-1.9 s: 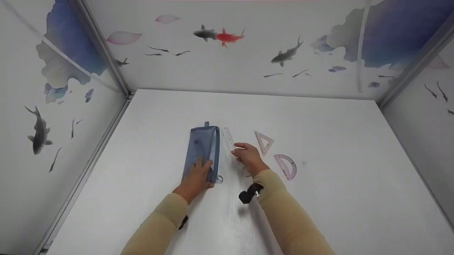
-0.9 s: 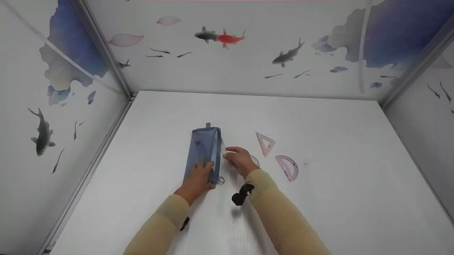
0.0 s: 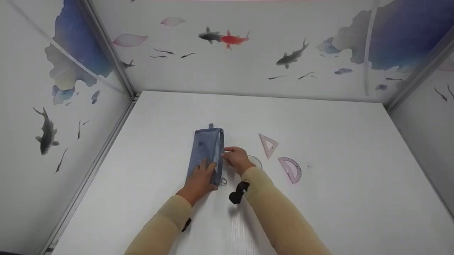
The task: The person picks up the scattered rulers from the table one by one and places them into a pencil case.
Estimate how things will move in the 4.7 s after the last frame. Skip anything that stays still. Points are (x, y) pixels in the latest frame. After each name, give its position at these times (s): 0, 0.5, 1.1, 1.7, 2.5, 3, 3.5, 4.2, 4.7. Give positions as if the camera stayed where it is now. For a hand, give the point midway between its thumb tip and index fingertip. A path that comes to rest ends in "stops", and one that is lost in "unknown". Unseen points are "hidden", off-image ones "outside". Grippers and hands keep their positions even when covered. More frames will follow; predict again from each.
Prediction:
right hand: (226, 153) (224, 154) (222, 154) (218, 157) (222, 153) (226, 151) (231, 147) (235, 142) (239, 142)

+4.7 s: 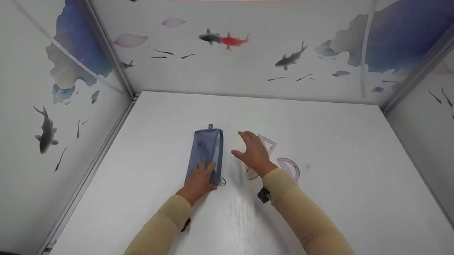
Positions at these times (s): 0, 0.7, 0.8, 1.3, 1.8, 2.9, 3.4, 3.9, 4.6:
right hand: (239, 143) (251, 141) (254, 141) (264, 144) (274, 145) (289, 149) (292, 153) (294, 158) (294, 161)

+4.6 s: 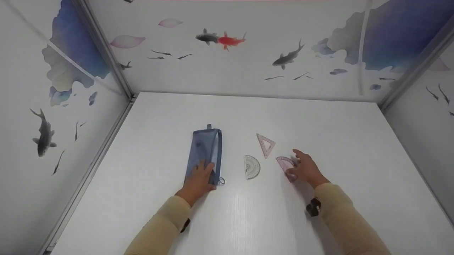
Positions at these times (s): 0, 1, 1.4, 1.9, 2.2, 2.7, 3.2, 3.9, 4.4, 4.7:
pink protractor: (287, 169) (287, 169) (288, 168) (287, 168) (287, 168) (288, 166) (289, 164) (289, 158) (284, 155) (281, 153)
right hand: (293, 160) (291, 163) (291, 165) (291, 165) (291, 165) (293, 163) (294, 162) (292, 157) (288, 153) (285, 151)

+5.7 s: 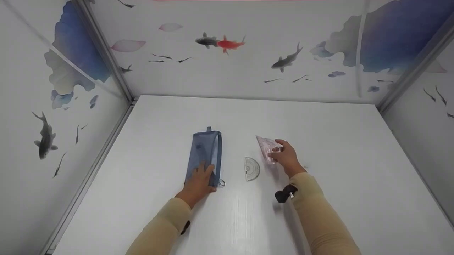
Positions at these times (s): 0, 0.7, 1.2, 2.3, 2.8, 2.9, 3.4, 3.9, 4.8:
pink protractor: (271, 149) (262, 148) (254, 148) (235, 153) (228, 156) (227, 157) (222, 157) (218, 158) (215, 158)
right hand: (275, 148) (266, 147) (258, 147) (238, 152) (232, 154) (231, 155) (225, 155) (222, 155) (218, 157)

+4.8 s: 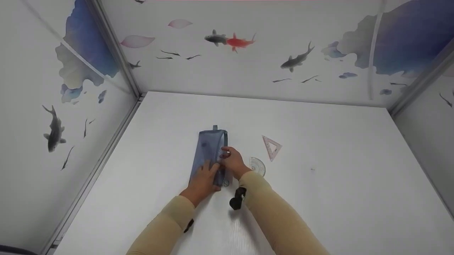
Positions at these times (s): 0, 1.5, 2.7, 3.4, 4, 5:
right hand: (224, 156) (224, 157) (224, 152) (236, 146) (248, 143) (262, 139)

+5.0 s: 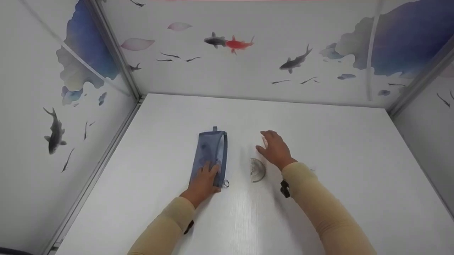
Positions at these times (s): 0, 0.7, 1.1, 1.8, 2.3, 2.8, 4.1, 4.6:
right hand: (262, 140) (271, 139) (275, 139) (277, 141) (277, 142) (276, 144) (276, 147) (275, 148)

